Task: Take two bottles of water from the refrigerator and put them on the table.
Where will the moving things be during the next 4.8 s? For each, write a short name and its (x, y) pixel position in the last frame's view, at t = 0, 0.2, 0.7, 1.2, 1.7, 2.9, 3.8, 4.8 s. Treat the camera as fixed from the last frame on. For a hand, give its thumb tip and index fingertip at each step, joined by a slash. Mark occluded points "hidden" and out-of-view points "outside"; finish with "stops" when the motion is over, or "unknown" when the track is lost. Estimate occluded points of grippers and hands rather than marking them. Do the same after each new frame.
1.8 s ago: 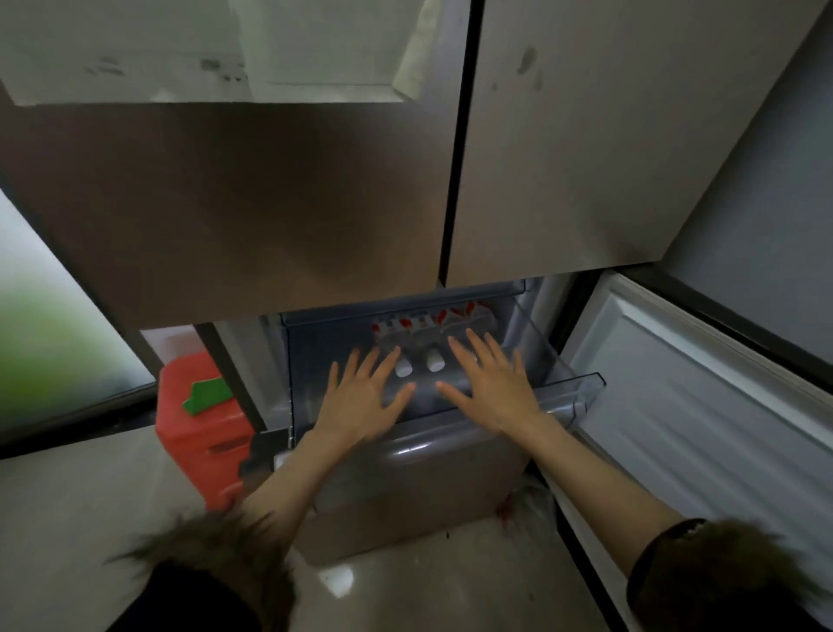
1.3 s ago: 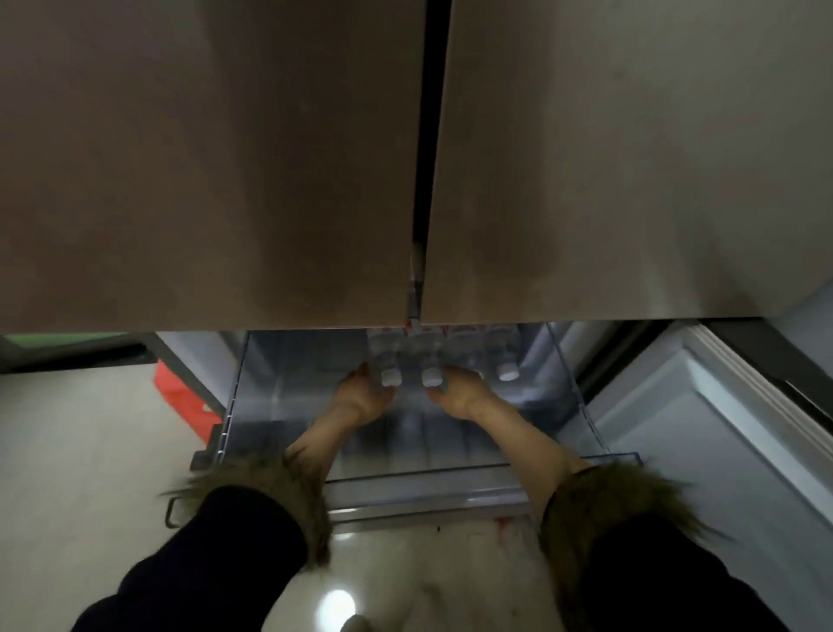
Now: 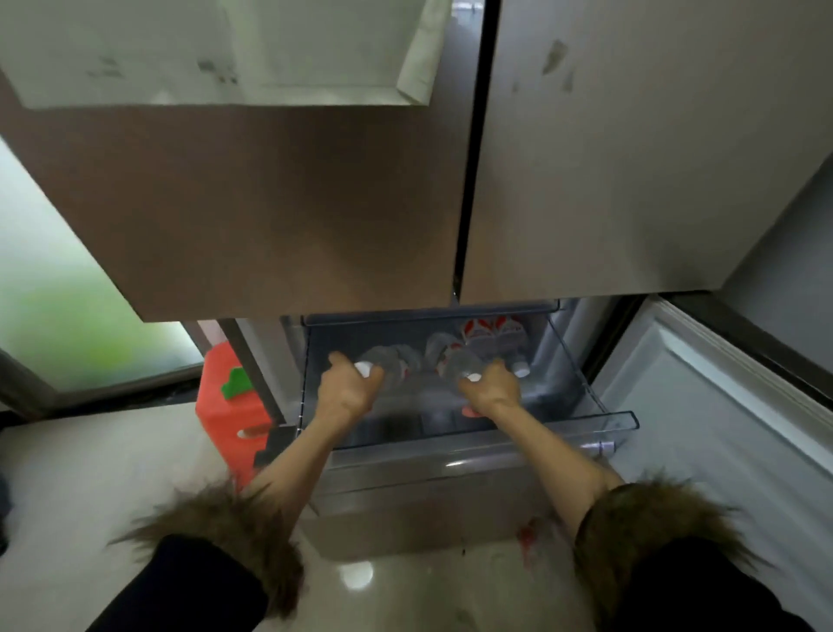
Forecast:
clear water bottle with white cap: (385, 365) (370, 395) (371, 399) (380, 396) (371, 395) hidden hidden hidden
clear water bottle with white cap: (454, 361) (448, 371) (426, 392) (427, 390) (427, 392) outside hidden hidden
left hand: (376, 364)/(348, 366) (363, 356)/(337, 354) (375, 358)/(356, 350) (390, 372)/(383, 352) (377, 369)/(373, 355) unknown
right hand: (460, 381)/(483, 369) (455, 359)/(478, 344) (408, 356)/(436, 347) (417, 400)/(416, 372) (409, 406)/(423, 358) unknown

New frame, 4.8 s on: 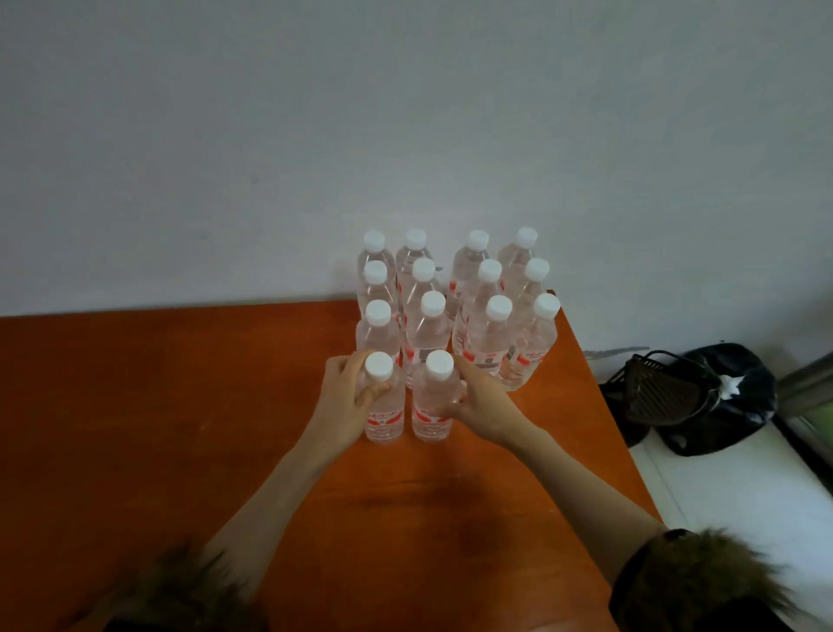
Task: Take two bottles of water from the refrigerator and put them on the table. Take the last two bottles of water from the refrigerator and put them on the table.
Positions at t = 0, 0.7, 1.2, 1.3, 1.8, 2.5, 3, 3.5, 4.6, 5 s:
clear water bottle with white cap: (383, 399) (386, 390) (380, 377) stops
left hand: (394, 377)/(382, 349) (393, 366)/(378, 337) (531, 371)/(535, 304) (621, 419)/(630, 328) unknown
right hand: (427, 409)/(433, 355) (421, 390)/(438, 345) (542, 403)/(586, 317) (622, 444)/(694, 343) unknown

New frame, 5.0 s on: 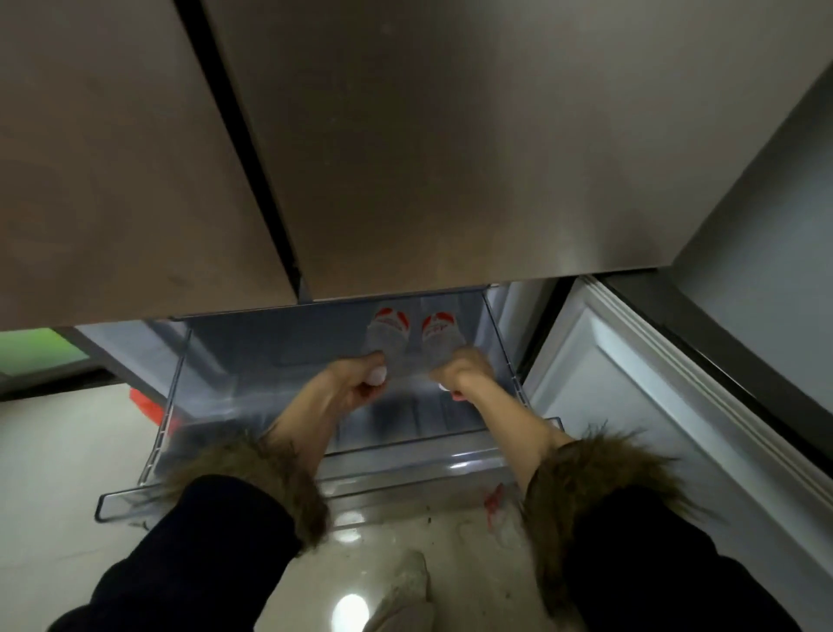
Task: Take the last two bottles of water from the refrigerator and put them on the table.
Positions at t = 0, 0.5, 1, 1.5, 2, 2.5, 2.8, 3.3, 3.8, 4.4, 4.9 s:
clear water bottle with white cap: (385, 341) (326, 406) (251, 423) (254, 419) (246, 412) (15, 505) hidden hidden hidden hidden hidden
clear water bottle with white cap: (442, 341) (428, 385) (328, 419) (326, 413) (311, 406) (206, 461) hidden hidden hidden hidden hidden
left hand: (384, 357)/(382, 358) (298, 363)/(265, 367) (258, 354)/(226, 361) (265, 393)/(260, 358) (255, 374)/(255, 359) (87, 424)/(81, 355) unknown
right hand: (429, 364)/(449, 362) (434, 354)/(465, 345) (319, 357)/(358, 342) (322, 431)/(337, 358) (309, 420)/(337, 359) (250, 442)/(272, 346) outside unknown

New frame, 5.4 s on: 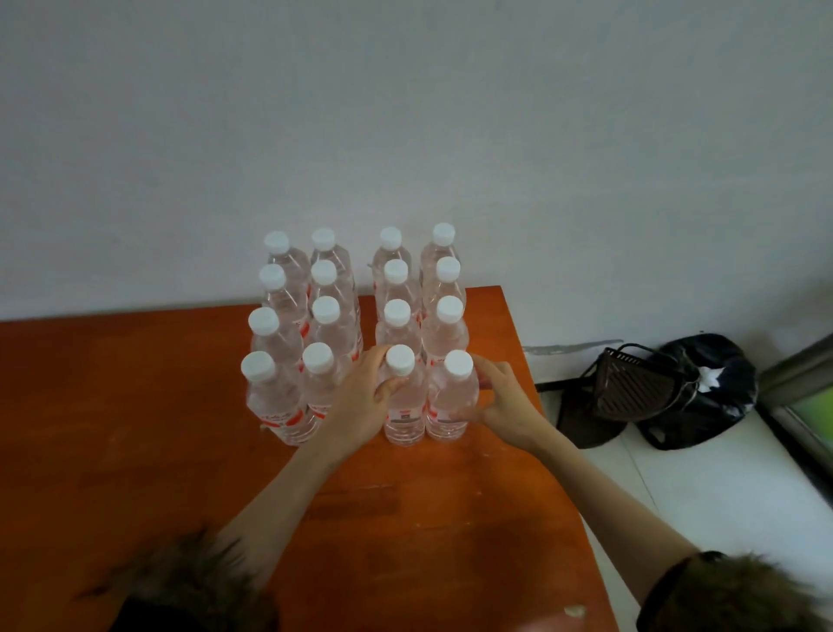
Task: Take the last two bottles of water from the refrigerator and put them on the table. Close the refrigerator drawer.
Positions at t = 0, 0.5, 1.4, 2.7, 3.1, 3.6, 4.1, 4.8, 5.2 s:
clear water bottle with white cap: (404, 397) (403, 397) outside hidden hidden hidden hidden hidden hidden
clear water bottle with white cap: (450, 396) (447, 395) outside hidden hidden hidden hidden hidden hidden
left hand: (409, 370)/(405, 344) (405, 375)/(394, 341) outside unknown
right hand: (443, 410)/(453, 353) (443, 402)/(462, 348) outside unknown

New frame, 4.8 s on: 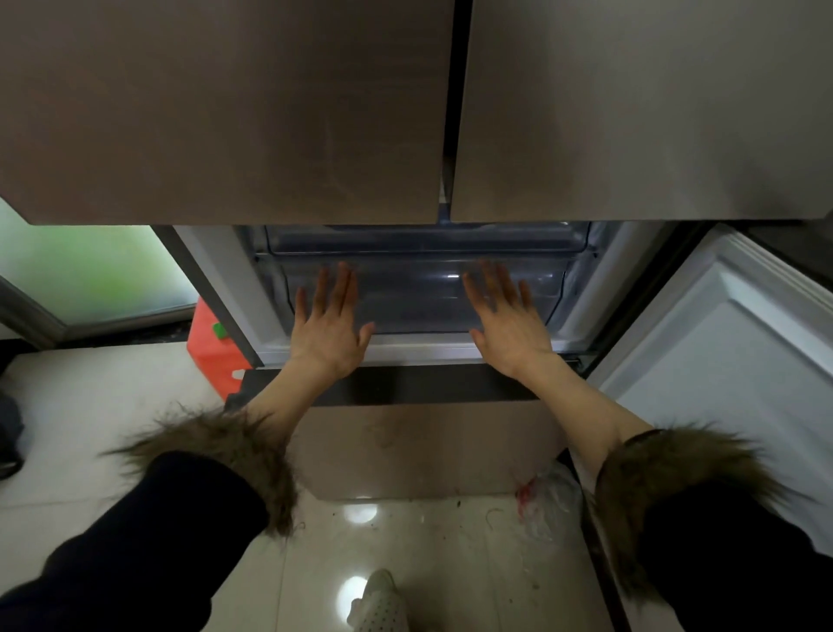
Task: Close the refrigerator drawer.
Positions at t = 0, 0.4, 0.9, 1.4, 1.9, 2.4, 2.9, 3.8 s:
refrigerator door with white lining: (735, 384) (735, 384) (735, 384) (735, 384) (735, 384) outside outside (471, 395)
left hand: (373, 320)/(350, 267) (377, 324)/(357, 270) (398, 403)/(373, 330) outside/(531, 605) unknown
right hand: (469, 327)/(467, 267) (464, 330)/(466, 272) (494, 408)/(512, 329) outside unknown

